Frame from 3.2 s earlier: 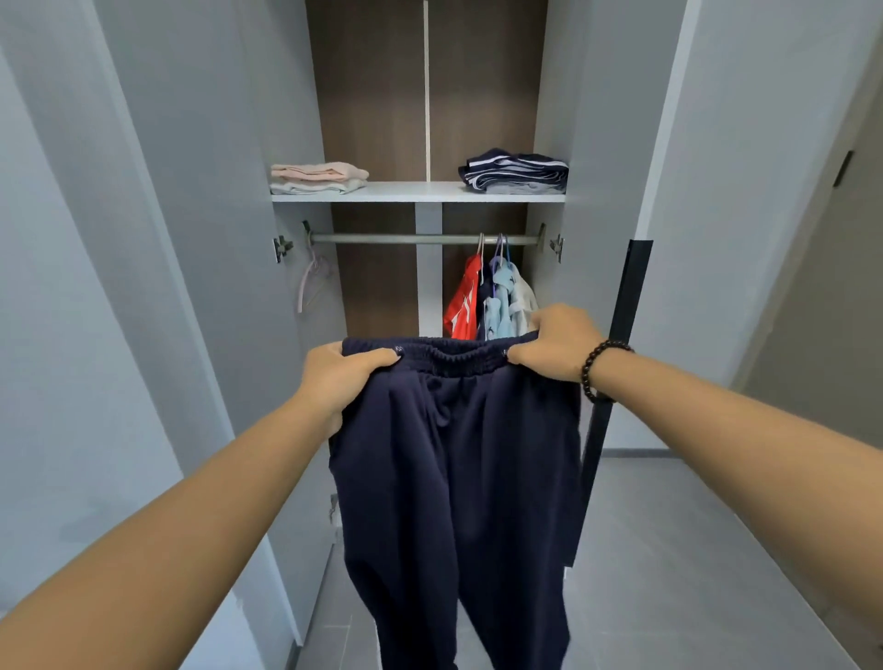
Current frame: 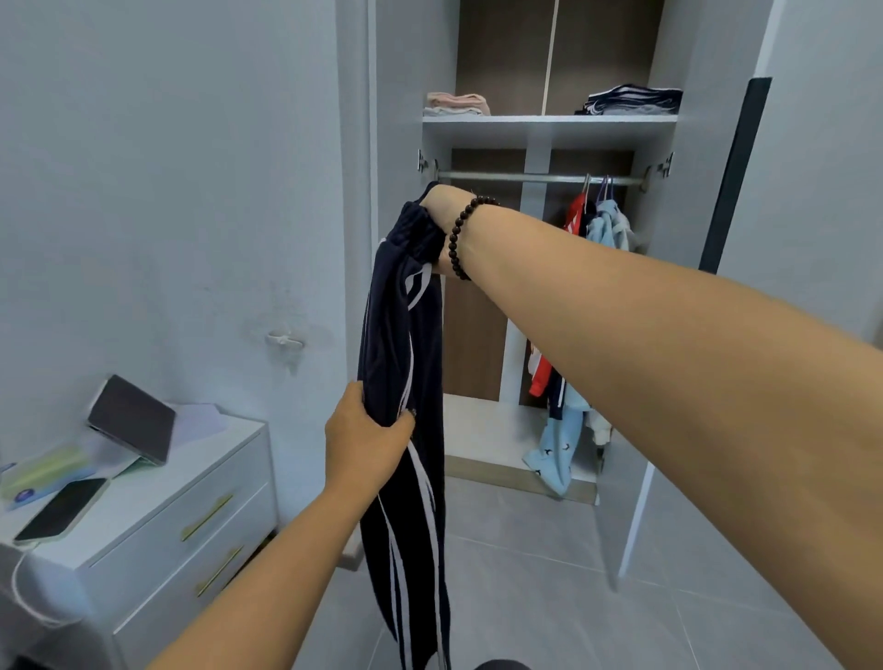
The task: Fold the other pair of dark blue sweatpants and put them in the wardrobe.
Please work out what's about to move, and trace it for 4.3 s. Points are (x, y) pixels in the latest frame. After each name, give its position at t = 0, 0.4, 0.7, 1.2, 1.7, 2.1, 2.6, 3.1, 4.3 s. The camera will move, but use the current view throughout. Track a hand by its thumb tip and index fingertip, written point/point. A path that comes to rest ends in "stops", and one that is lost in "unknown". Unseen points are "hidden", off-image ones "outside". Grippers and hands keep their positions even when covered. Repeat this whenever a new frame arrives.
dark blue sweatpants with white stripes: (411, 421) (406, 457) (478, 483) (645, 662) outside outside outside outside outside
left hand: (410, 409)/(391, 397) (351, 458)/(341, 460) (453, 535)/(452, 538) outside/(766, 656) outside outside (571, 636)/(563, 600) (329, 622)/(336, 630) (383, 551)/(391, 555)

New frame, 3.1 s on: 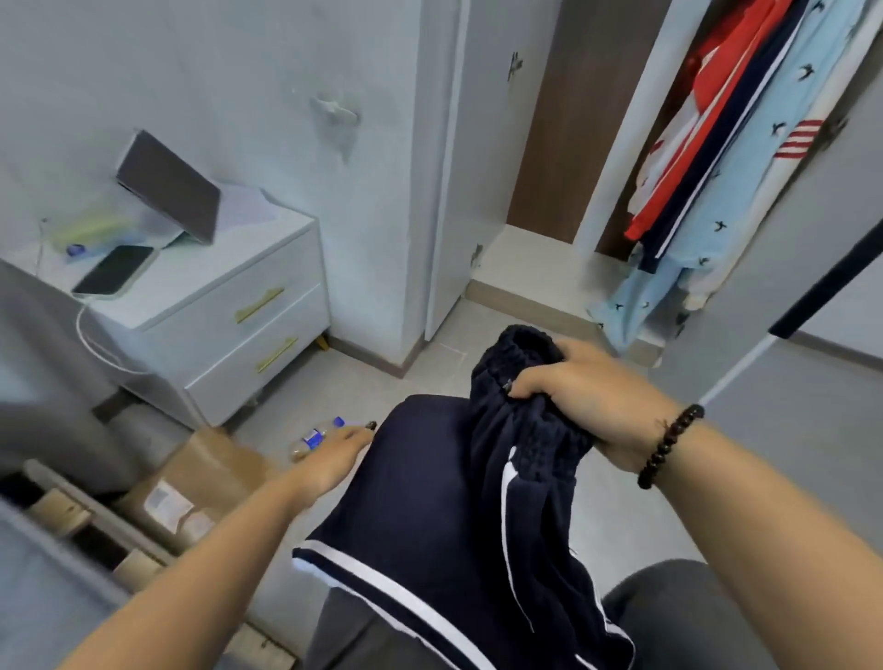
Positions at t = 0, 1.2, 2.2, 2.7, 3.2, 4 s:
dark blue sweatpants with white stripes: (462, 511) (486, 517) (654, 616) (650, 536) (477, 245) (601, 567)
left hand: (375, 430)/(381, 437) (446, 380)/(454, 386) (682, 591)/(685, 479) (697, 529)/(618, 382) (457, 310)/(458, 207) outside/(709, 642)
right hand: (512, 396)/(512, 383) (566, 446)/(569, 421) (668, 524)/(674, 502) (647, 419)/(640, 396) (532, 101)/(533, 108) (789, 580)/(773, 601)

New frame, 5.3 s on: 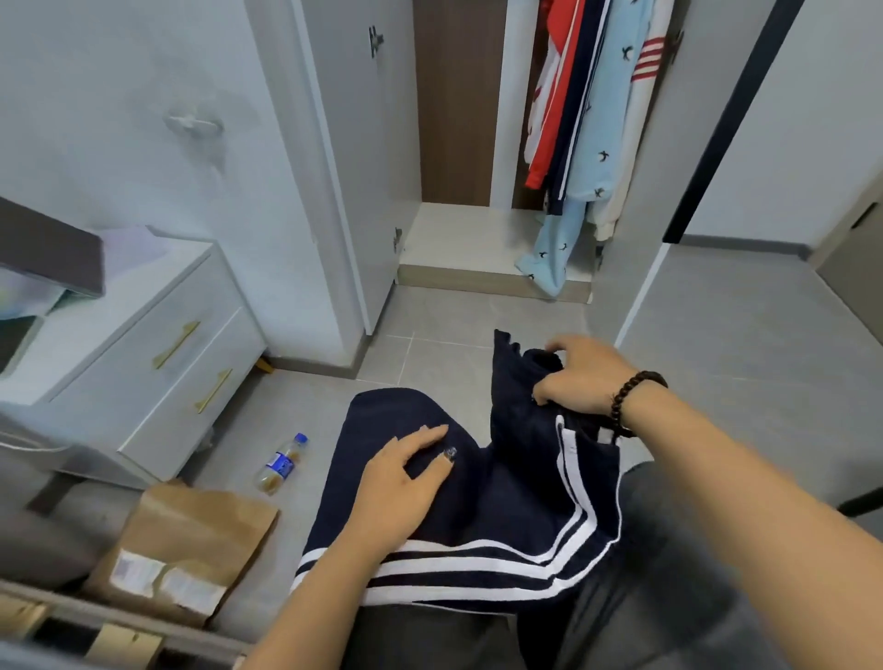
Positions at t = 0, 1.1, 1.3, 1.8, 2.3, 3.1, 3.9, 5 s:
dark blue sweatpants with white stripes: (476, 504) (400, 498) (404, 493) (408, 500) (409, 512) (405, 508) (442, 484) (638, 48)
left hand: (449, 452)/(453, 424) (384, 425)/(375, 426) (352, 450)/(354, 446) (464, 393)/(464, 378) (476, 402)/(458, 402) (389, 398)/(362, 359) (378, 451)/(385, 463) (564, 9)/(553, 31)
right hand: (538, 396)/(538, 358) (413, 465)/(406, 427) (474, 461)/(493, 446) (483, 481)/(494, 456) (492, 554)/(509, 544) (509, 478)/(511, 487) (497, 448)/(483, 443) (714, 43)/(690, 28)

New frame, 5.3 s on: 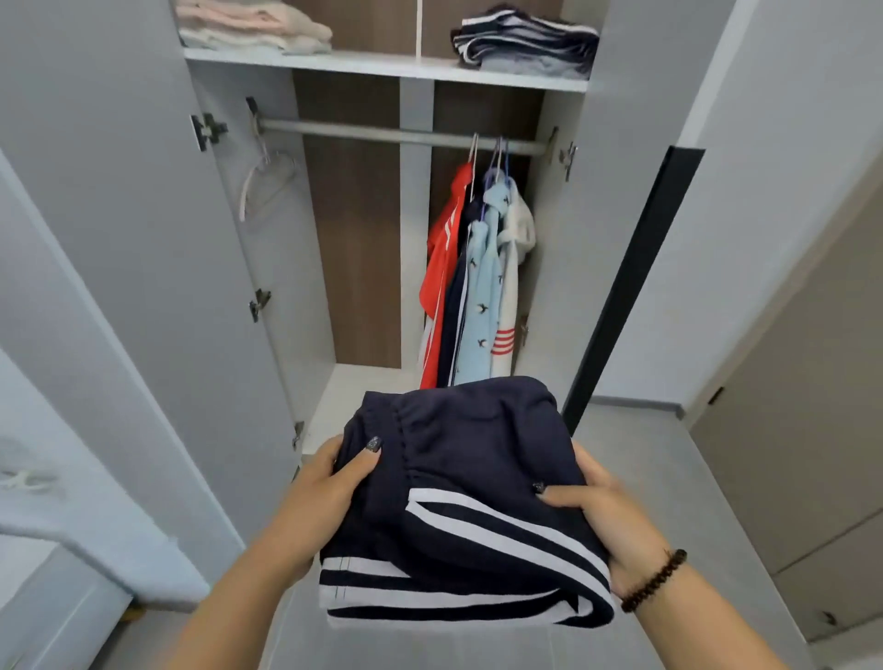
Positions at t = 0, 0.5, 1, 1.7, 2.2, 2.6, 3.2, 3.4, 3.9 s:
dark blue sweatpants with white stripes: (462, 504) (487, 274) (345, 37) outside outside outside outside outside outside
left hand: (378, 439)/(384, 433) (358, 263)/(363, 248) (326, 111)/(332, 101) outside outside (492, 2)/(494, 14) (492, 54)/outside (481, 50)/outside (417, 56)/(420, 15)
right hand: (532, 504)/(528, 434) (530, 335)/(542, 259) (445, 190)/(459, 135) outside outside outside/(565, 5) (511, 21)/outside (507, 26)/outside (465, 63)/(464, 46)

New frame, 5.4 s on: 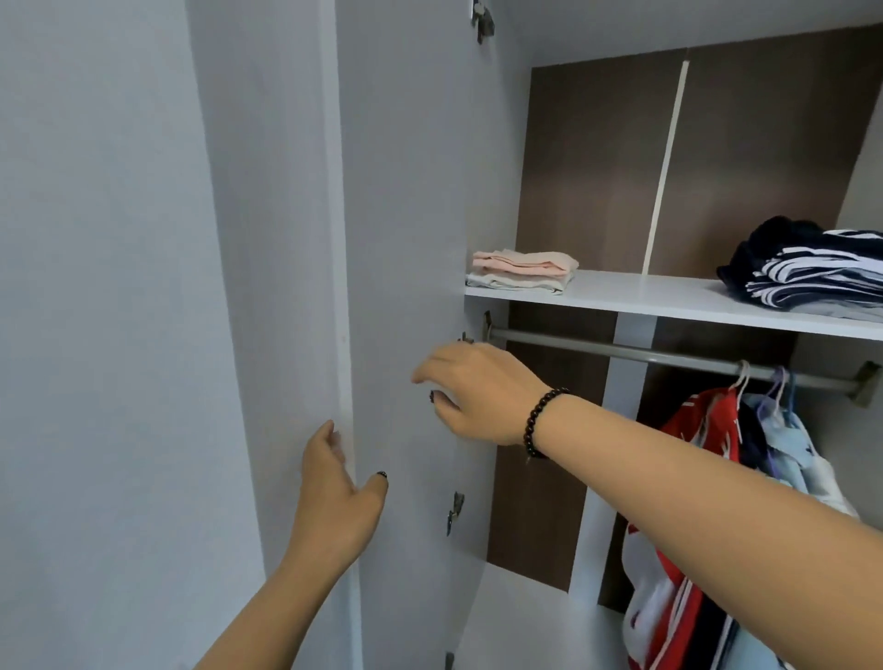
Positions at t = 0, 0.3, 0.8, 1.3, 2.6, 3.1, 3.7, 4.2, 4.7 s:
plain grey wardrobe door: (400, 318) (392, 292) (448, 292) (553, 290) (578, 283) (586, 278) (575, 276) stops
left hand: (382, 473)/(335, 421) (376, 447)/(345, 412) (453, 487)/(437, 410) (608, 468)/(542, 365) (667, 400)/(605, 340) (664, 402)/(608, 341) (828, 489)/(755, 394) outside outside
right hand: (434, 387)/(411, 373) (399, 344)/(355, 310) (465, 332)/(415, 311) (639, 336)/(593, 312) (698, 348)/(670, 293) (713, 361)/(684, 304) outside outside outside

